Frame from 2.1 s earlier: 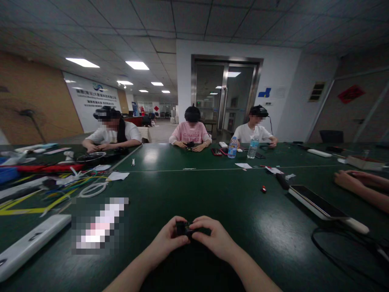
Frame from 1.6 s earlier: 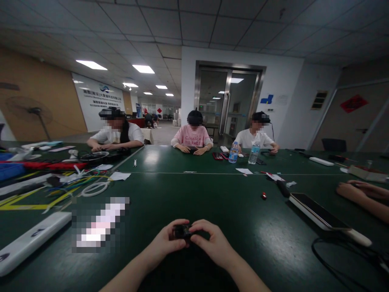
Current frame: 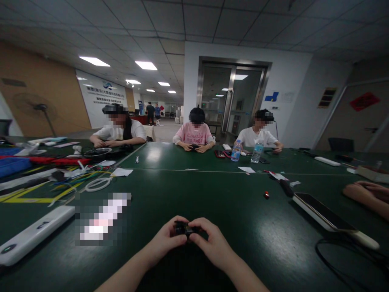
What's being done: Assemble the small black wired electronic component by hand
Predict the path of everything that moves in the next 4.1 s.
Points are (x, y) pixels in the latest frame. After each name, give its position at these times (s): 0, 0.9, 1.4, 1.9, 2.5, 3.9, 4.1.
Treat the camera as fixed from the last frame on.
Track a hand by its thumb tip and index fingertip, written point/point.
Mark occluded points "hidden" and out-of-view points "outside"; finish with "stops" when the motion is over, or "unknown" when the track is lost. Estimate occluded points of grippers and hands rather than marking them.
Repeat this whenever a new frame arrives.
right hand: (191, 236)/(187, 229) (191, 237)/(187, 228) (191, 239)/(188, 229) (190, 239)/(189, 231) (191, 239)/(189, 231) (200, 224)/(198, 219) (202, 223)/(201, 218)

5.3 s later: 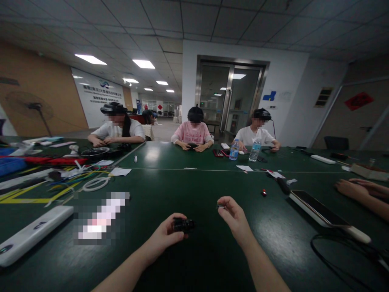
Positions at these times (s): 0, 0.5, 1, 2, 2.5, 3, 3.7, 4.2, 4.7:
tiny dark metallic insert: (219, 206) (215, 209) (200, 220) hidden hidden hidden hidden hidden hidden
right hand: (218, 208)/(217, 204) (215, 210)/(212, 206) (199, 224)/(197, 217) (192, 237)/(185, 225) (195, 236)/(192, 221) (194, 236)/(189, 228) stops

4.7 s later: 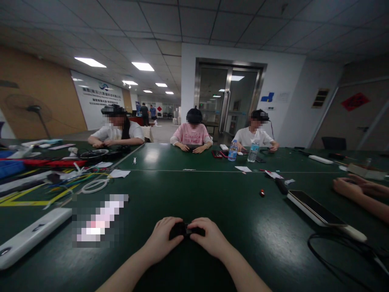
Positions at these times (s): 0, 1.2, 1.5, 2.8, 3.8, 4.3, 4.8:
tiny dark metallic insert: hidden hidden hidden (216, 209) (216, 210) (205, 218) (189, 228)
right hand: (192, 238)/(188, 228) (188, 239)/(187, 228) (188, 238)/(187, 229) (214, 212)/(213, 205) (214, 212)/(214, 208) (203, 223)/(202, 217) (189, 235)/(187, 228)

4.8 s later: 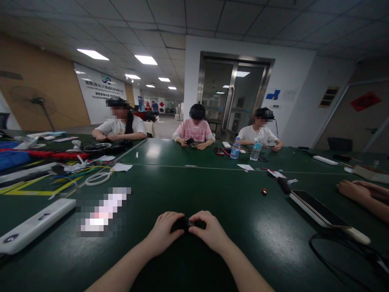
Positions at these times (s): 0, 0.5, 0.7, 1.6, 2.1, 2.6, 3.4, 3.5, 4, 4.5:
right hand: (190, 230)/(188, 223) (188, 233)/(185, 227) (189, 232)/(186, 226) (190, 233)/(186, 227) (189, 235)/(186, 226) (189, 235)/(187, 227) (192, 239)/(189, 217) (193, 234)/(190, 218) (193, 228)/(190, 217) (190, 231)/(188, 221)

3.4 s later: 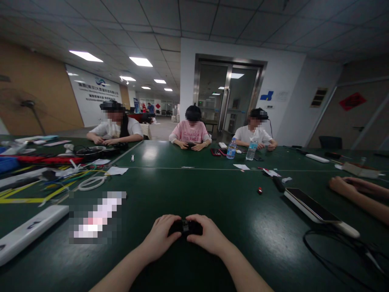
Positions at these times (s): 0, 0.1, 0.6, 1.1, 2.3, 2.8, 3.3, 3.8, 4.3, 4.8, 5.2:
right hand: (189, 241)/(186, 219) (190, 236)/(187, 220) (190, 230)/(187, 219) (187, 233)/(185, 223) (204, 208)/(202, 208) (201, 214)/(200, 211) (189, 235)/(186, 219) (190, 230)/(187, 220) (187, 236)/(186, 218) (188, 236)/(185, 225) (187, 236)/(184, 225)

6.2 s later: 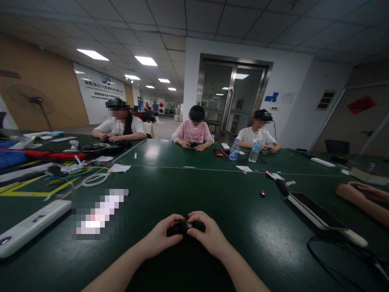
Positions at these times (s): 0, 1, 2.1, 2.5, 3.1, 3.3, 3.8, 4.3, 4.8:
tiny dark metallic insert: (190, 225) (217, 207) (190, 226) hidden hidden hidden hidden hidden hidden
right hand: (189, 231)/(188, 225) (216, 210)/(215, 206) (189, 231)/(187, 223) (185, 236)/(183, 227) (190, 236)/(184, 228) (191, 238)/(187, 221) stops

